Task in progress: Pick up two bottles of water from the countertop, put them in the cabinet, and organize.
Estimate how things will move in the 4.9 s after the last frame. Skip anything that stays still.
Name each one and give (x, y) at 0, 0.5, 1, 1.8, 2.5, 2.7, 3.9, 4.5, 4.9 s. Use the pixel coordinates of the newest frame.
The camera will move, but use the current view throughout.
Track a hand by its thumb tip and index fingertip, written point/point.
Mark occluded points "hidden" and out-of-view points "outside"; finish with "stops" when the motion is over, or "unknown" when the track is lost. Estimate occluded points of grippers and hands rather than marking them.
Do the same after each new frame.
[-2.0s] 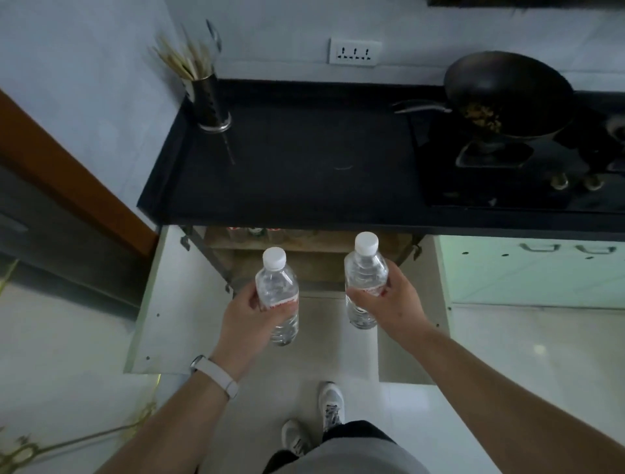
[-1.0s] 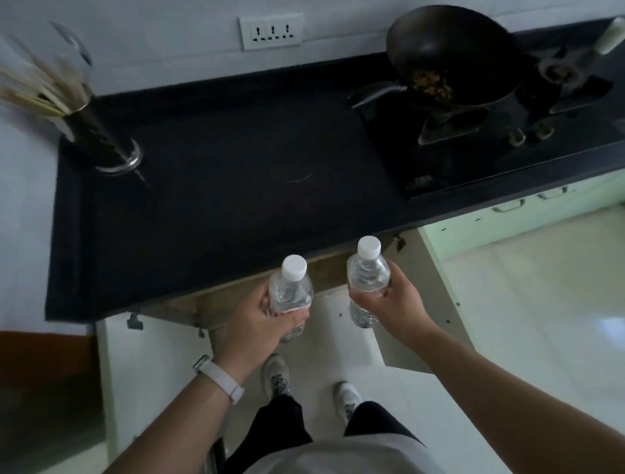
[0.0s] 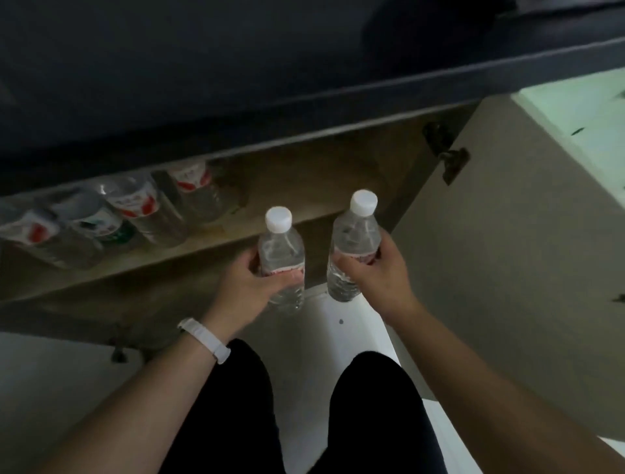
red-label water bottle: (282, 260) (282, 209) (298, 166) (304, 154) (325, 132) stops
red-label water bottle: (353, 246) (361, 210) (363, 156) (361, 147) (365, 127) stops
red-label water bottle: (143, 207) (143, 207) (143, 207) (143, 207) (143, 207) (143, 207) (143, 207) (136, 188) (205, 169)
red-label water bottle: (195, 189) (195, 189) (195, 189) (195, 189) (195, 189) (195, 189) (195, 189) (195, 170) (258, 152)
left hand: (304, 277)/(283, 249) (297, 218)/(287, 195) (314, 156)/(299, 139) (317, 176)/(301, 153) (335, 153)/(323, 128) (338, 153)/(324, 130) (160, 248)/(135, 229) (177, 213)/(124, 205) (229, 185)/(192, 174)
right hand: (336, 259)/(354, 230) (343, 217)/(362, 192) (347, 153)/(366, 132) (344, 165)/(364, 145) (348, 144)/(370, 122) (347, 145)/(371, 124) (197, 226)/(205, 174) (185, 200)/(206, 165) (244, 174)/(264, 143)

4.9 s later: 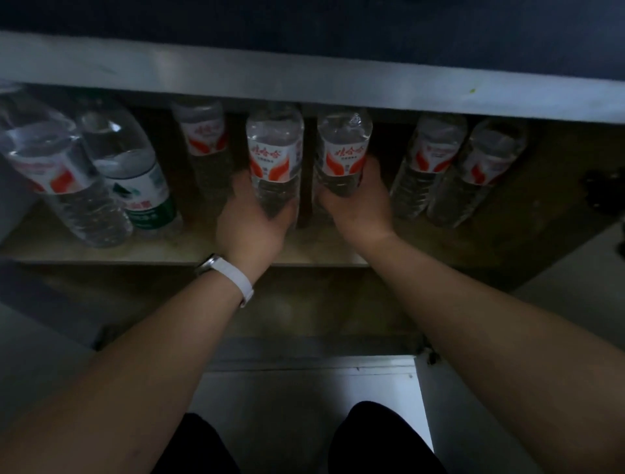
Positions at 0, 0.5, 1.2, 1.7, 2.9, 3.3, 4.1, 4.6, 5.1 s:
red-label water bottle: (274, 163) (316, 150) stops
red-label water bottle: (342, 161) (373, 159) (373, 159) (378, 164) stops
red-label water bottle: (206, 147) (206, 147) (206, 147) (203, 141) (191, 144) stops
black-label water bottle: (285, 152) (285, 152) (285, 152) (285, 152) (277, 149) (279, 152) (252, 155) (251, 158) (247, 151)
left hand: (296, 190)/(257, 169) (333, 175)/(293, 153) (290, 183)/(257, 162) (240, 169)/(181, 147) (261, 177)/(247, 151) (274, 168)/(269, 147) (265, 180)/(250, 156) (238, 204)/(236, 174) (84, 230)/(55, 217)
right hand: (317, 184)/(350, 156) (354, 176)/(383, 151) (346, 194)/(384, 162) (255, 201)/(284, 156) (240, 164)/(279, 150) (246, 156)/(277, 147) (238, 191)/(262, 162) (227, 196)/(248, 174) (142, 220)/(160, 181)

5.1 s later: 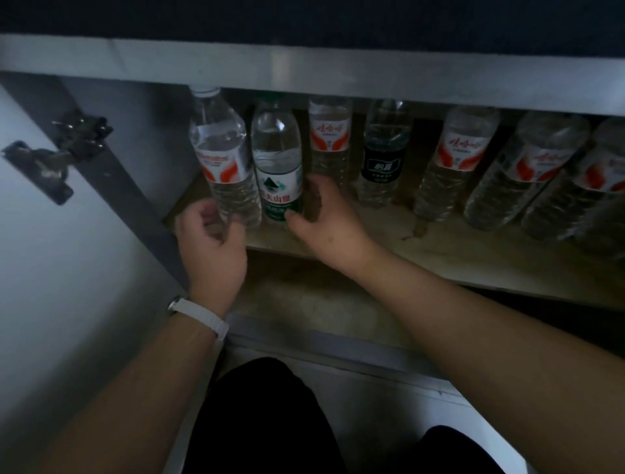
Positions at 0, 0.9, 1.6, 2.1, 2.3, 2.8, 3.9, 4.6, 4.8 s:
red-label water bottle: (224, 158) (211, 137) (213, 126) (212, 136) (212, 136) (212, 136) hidden hidden hidden
green-label water bottle: (277, 161) (268, 145) (270, 132) (264, 141) (264, 141) (264, 141) hidden hidden hidden
pale green cabinet door: (73, 283) (73, 283) (73, 283) (73, 283) (73, 283) (73, 283) (73, 283) (15, 372) (48, 381)
left hand: (237, 216)/(218, 203) (239, 157)/(219, 144) (240, 152)/(216, 128) (248, 204)/(236, 172) (269, 241)/(266, 211) (320, 293)/(323, 255) unknown
right hand: (286, 213)/(301, 178) (252, 179)/(280, 152) (259, 167)/(287, 139) (261, 192)/(276, 162) (293, 220)/(309, 190) (391, 296)/(406, 266) unknown

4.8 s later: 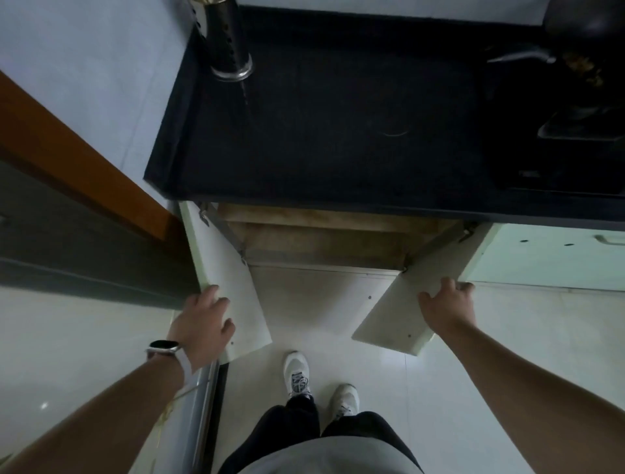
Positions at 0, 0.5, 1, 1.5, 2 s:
pale green cabinet door: (225, 283) (243, 268) (261, 247) (264, 229) (264, 229)
pale green cabinet door: (425, 291) (413, 267) (408, 251) (415, 230) (415, 230)
left hand: (231, 318)/(227, 304) (274, 302)/(279, 276) (303, 259)/(309, 217) (313, 216)/(316, 182) (315, 203)/(319, 174)
right hand: (427, 295)/(443, 287) (380, 273)/(403, 250) (382, 249)/(410, 209) (372, 223)/(378, 188) (377, 210)/(384, 181)

